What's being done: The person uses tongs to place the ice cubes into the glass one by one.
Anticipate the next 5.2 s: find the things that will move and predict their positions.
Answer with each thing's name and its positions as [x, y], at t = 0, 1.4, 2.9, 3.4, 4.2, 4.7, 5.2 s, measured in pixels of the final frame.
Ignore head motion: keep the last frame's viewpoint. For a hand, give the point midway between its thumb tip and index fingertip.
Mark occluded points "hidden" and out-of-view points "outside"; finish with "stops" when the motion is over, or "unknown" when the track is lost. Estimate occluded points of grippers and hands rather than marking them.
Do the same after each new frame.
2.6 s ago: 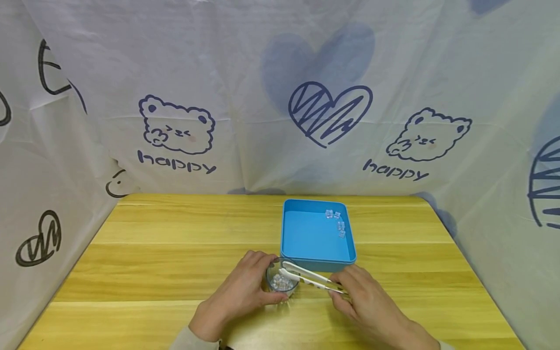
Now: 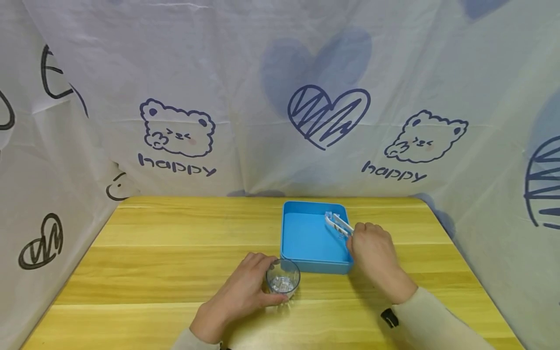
white-tipped tongs: [339, 225] [333, 222] [332, 234] [320, 261] [309, 283] stops
clear ice cube: [329, 216] [326, 215] [316, 224] [297, 246] [284, 270] hidden hidden
right hand: [351, 236] [342, 229] [344, 244] [336, 272] [324, 290] stops

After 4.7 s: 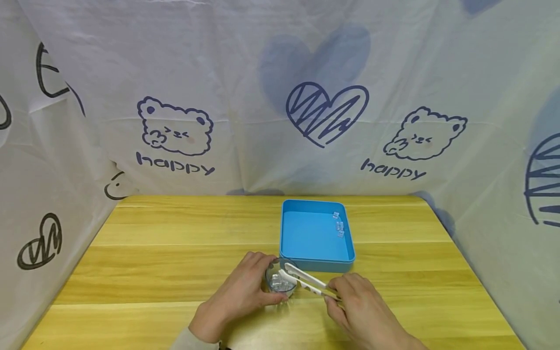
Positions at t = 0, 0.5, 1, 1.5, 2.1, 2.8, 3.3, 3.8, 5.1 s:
white-tipped tongs: [309, 282] [309, 282] [312, 276] [327, 255] [343, 232] [339, 226] [338, 226] [332, 230] [335, 229]
right hand: [322, 289] [323, 289] [327, 284] [340, 264] [355, 247] [354, 240] [351, 237] [345, 240] [346, 240]

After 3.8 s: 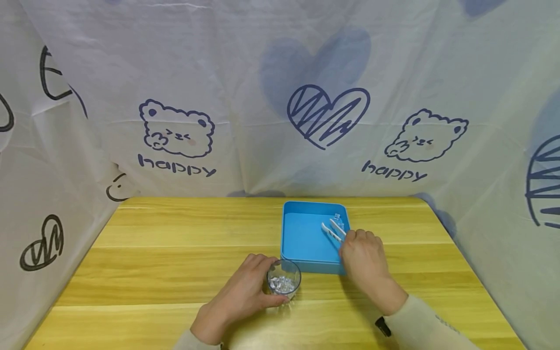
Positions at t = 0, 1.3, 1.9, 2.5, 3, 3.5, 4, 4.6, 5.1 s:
white-tipped tongs: [333, 231] [336, 231] [334, 241] [336, 241] [340, 246] [338, 249] [337, 248] [335, 243] [319, 255]
clear ice cube: [339, 225] [336, 231] [328, 236] [321, 246] [321, 246] [321, 245] [320, 243] [315, 238] [294, 246]
right hand: [346, 242] [347, 242] [343, 248] [347, 245] [352, 248] [349, 252] [348, 251] [347, 248] [336, 261]

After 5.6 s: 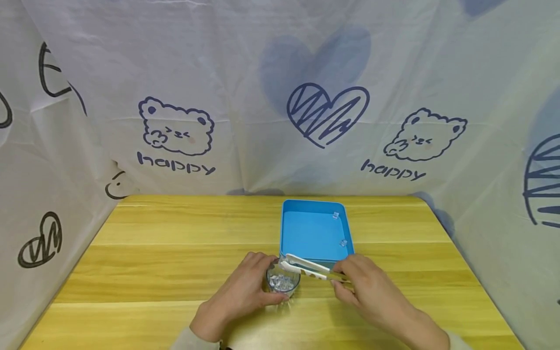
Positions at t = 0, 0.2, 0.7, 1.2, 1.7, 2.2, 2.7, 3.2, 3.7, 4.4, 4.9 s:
white-tipped tongs: [312, 268] [312, 269] [312, 267] [337, 243] [346, 244] [342, 242] [337, 233] [341, 238] [341, 242] [341, 246] [338, 236]
right hand: [329, 274] [328, 275] [329, 272] [349, 249] [359, 252] [350, 250] [348, 244] [348, 248] [347, 251] [346, 254] [346, 244]

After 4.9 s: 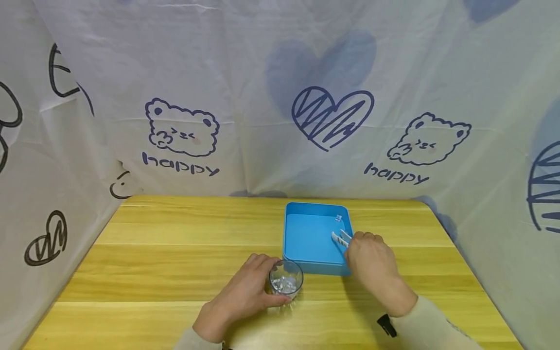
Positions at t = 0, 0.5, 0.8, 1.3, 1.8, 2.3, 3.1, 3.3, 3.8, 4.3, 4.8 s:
white-tipped tongs: [341, 238] [343, 231] [340, 235] [342, 225] [339, 223] [334, 226] [314, 266] stops
clear ice cube: [339, 219] [339, 219] [339, 219] [339, 219] [335, 217] [324, 217] [288, 254] [288, 260] hidden hidden hidden
right hand: [349, 247] [353, 243] [348, 245] [350, 237] [348, 233] [345, 239] [332, 273] [330, 277] stops

